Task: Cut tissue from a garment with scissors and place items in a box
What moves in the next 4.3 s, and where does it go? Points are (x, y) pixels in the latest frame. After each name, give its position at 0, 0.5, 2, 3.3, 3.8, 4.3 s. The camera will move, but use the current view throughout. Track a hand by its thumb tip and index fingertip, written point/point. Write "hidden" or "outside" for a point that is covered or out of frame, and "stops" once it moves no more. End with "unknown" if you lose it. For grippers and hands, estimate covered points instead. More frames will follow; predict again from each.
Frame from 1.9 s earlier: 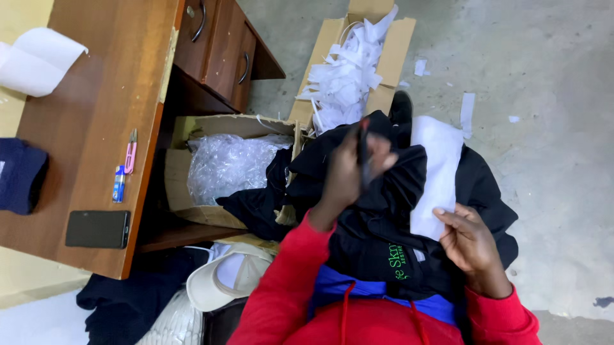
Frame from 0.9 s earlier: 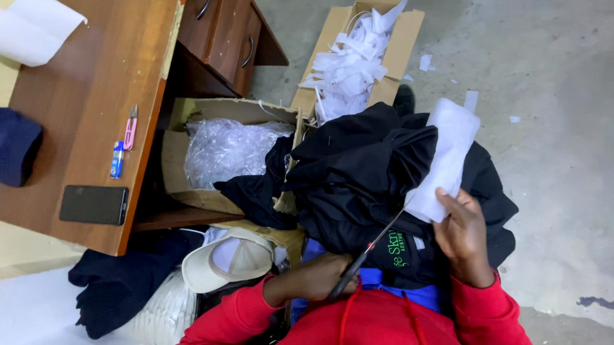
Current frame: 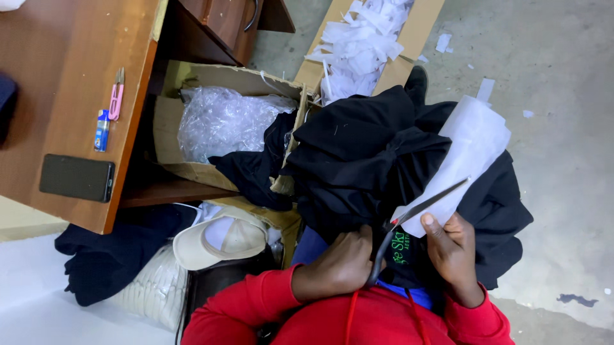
large black-handled scissors: (395, 222) (395, 215) (373, 207) (393, 225) (398, 224) (364, 217)
black garment: (393, 165) (391, 167) (406, 165) (423, 175) stops
white backing tissue: (459, 163) (458, 165) (458, 205) (470, 224) (468, 237) (482, 239)
left hand: (381, 262)/(368, 248) (382, 257)/(368, 246) (322, 205)/(324, 196) (354, 246)/(347, 232) (350, 239)/(345, 229) (313, 222)/(317, 212)
right hand: (427, 217)/(419, 211) (416, 220)/(407, 212) (482, 218)/(474, 190) (462, 231)/(461, 242) (458, 242)/(446, 238) (483, 223)/(473, 212)

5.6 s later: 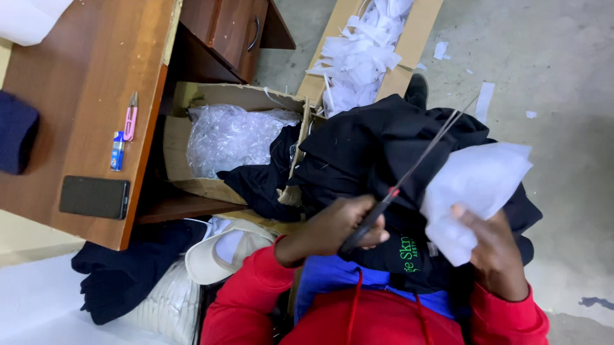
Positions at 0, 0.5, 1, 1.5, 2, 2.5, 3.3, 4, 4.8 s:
large black-handled scissors: (393, 193) (445, 147) (388, 211) (350, 253) (383, 239) (385, 237) (390, 236) (396, 228) (435, 124)
black garment: (403, 158) (401, 152) (414, 170) (417, 172) (411, 176) (409, 175) (400, 180) (404, 174) (426, 163)
white backing tissue: (470, 192) (463, 215) (468, 222) (474, 223) (467, 233) (459, 235) (438, 248) (419, 252) (412, 260)
left hand: (386, 232)/(376, 228) (432, 187)/(425, 177) (367, 241)/(360, 241) (319, 285)/(310, 276) (354, 264)/(345, 257) (356, 260)/(344, 256) (352, 257)/(346, 251) (360, 250)/(356, 245) (421, 169)/(395, 153)
right hand: (452, 207)/(452, 178) (442, 243)/(431, 227) (447, 258)/(444, 235) (450, 256)/(454, 231) (434, 244)/(436, 218) (427, 265)/(425, 240) (400, 262)/(394, 240) (387, 259)/(376, 250) (420, 235)/(432, 255)

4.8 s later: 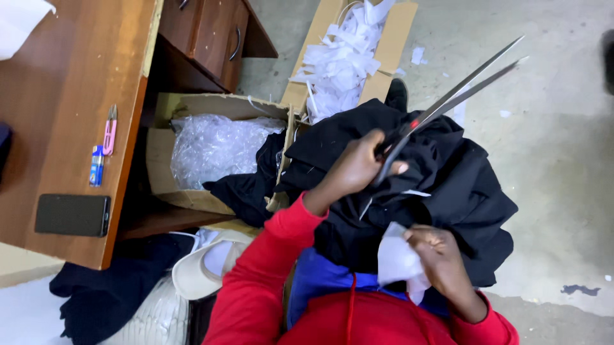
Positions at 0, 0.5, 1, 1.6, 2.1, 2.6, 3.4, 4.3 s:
large black-handled scissors: (414, 125) (381, 169) (351, 166) (401, 137) (339, 204) (340, 259) (360, 245) (367, 172)
black garment: (408, 163) (398, 173) (391, 180) (403, 175) (383, 173) (380, 175) (369, 179) (367, 174)
white backing tissue: (400, 259) (416, 254) (406, 268) (403, 266) (416, 252) (414, 256) (385, 269) (385, 268)
left hand: (404, 168)/(378, 154) (382, 202)/(374, 188) (361, 203)/(348, 179) (388, 173)/(376, 163) (344, 237)/(335, 230) (321, 292)/(314, 281) (336, 277)/(326, 266) (355, 204)/(339, 193)
right hand: (407, 233)/(419, 252) (416, 201)/(403, 222) (423, 234)/(410, 237) (409, 229)/(428, 249) (420, 213)/(410, 216) (425, 217)/(421, 235) (392, 239)/(381, 245) (383, 232)/(378, 247)

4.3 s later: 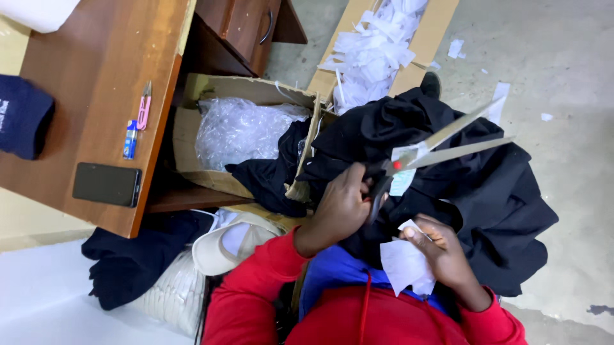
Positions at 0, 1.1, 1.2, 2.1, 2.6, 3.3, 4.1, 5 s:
large black-handled scissors: (396, 166) (361, 178) (367, 154) (261, 159) (282, 147) (313, 146) (368, 153) (361, 179)
black garment: (398, 168) (386, 159) (384, 163) (268, 153) (267, 154) (273, 169) stops
white backing tissue: (406, 265) (400, 246) (400, 250) (435, 251) (384, 72) hidden hidden hidden
black garment: hidden hidden hidden (382, 155) (382, 155) (382, 155) (394, 173) (429, 173)
white backing tissue: hidden hidden hidden hidden hidden hidden (417, 205) (442, 203)
left hand: (381, 198)/(365, 185) (366, 219)/(354, 201) (386, 195)/(367, 162) (245, 187)/(236, 177) (284, 171)/(275, 172) (324, 177)/(322, 171) (395, 186)/(388, 173) (403, 207)/(390, 195)
right hand: (407, 229)/(400, 244) (400, 213)/(395, 209) (399, 213)/(393, 211) (438, 205)/(425, 213) (397, 54)/(400, 51) (394, 75)/(394, 81) (464, 197)/(417, 183) (464, 217)/(488, 175)

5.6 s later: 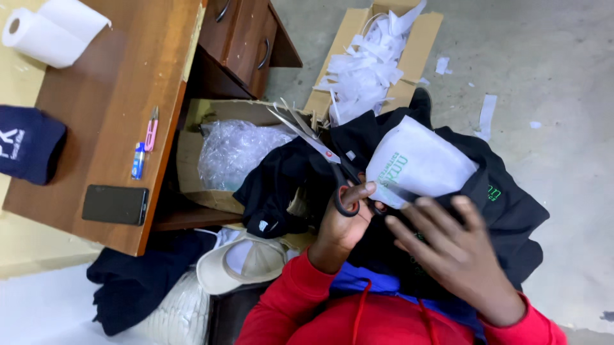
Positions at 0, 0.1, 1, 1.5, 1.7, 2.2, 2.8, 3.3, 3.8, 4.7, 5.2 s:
large black-handled scissors: (329, 155) (317, 152) (356, 146) (405, 158) (400, 147) (365, 121) (452, 92) (487, 72) (418, 130) (367, 254) (394, 233)
black garment: (413, 196) (399, 194) (383, 165) (372, 163) (370, 165) (389, 174) (398, 170) (402, 172) (381, 156) (382, 168) (383, 170)
white backing tissue: (417, 163) (403, 163) (439, 170) (457, 164) (450, 167) (454, 161) (456, 164) (447, 165) (448, 161) (452, 161) (453, 165)
left hand: (372, 186)/(370, 178) (361, 183)/(353, 174) (392, 189)/(386, 178) (422, 195)/(412, 184) (423, 196)/(421, 176) (405, 167)/(400, 150) (444, 133)/(446, 112) (454, 113)/(444, 92) (409, 159)/(399, 155) (343, 296)/(331, 300) (376, 276)/(372, 274)
right hand: (409, 240)/(400, 218) (435, 228)/(411, 211) (449, 200)/(451, 194) (446, 199)/(443, 187) (423, 193)/(431, 183) (436, 189)/(431, 193) (451, 189)/(440, 202) (430, 191)/(432, 199) (442, 184)/(436, 187) (447, 176)/(442, 188) (440, 188)/(435, 203)

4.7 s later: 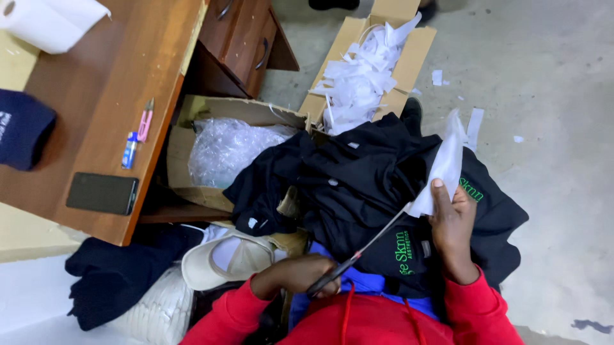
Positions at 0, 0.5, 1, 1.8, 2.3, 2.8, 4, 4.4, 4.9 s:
large black-handled scissors: (357, 255) (384, 236) (389, 229) (395, 215) (398, 192) (387, 196) (370, 233) (376, 232) (407, 224)
black garment: (374, 172) (373, 174) (370, 174) (361, 173) (361, 172) (371, 164) (392, 173) (396, 175) (389, 176)
white backing tissue: (443, 168) (444, 172) (438, 174) (426, 181) (429, 177) (437, 188) (520, 191) (514, 191) (492, 201)
left hand: (332, 295)/(319, 299) (365, 276)/(361, 275) (373, 270)/(363, 270) (389, 262)/(394, 264) (396, 237)/(393, 242) (352, 218)/(348, 205) (343, 256)/(337, 241) (347, 256)/(345, 244) (382, 254)/(372, 237)
right hand: (438, 182)/(432, 194) (430, 193)/(424, 208) (421, 201)/(419, 219) (412, 212)/(409, 233) (408, 216)/(405, 236) (436, 209)/(438, 199) (509, 213)/(514, 203) (506, 210)/(523, 178) (478, 223)/(497, 192)

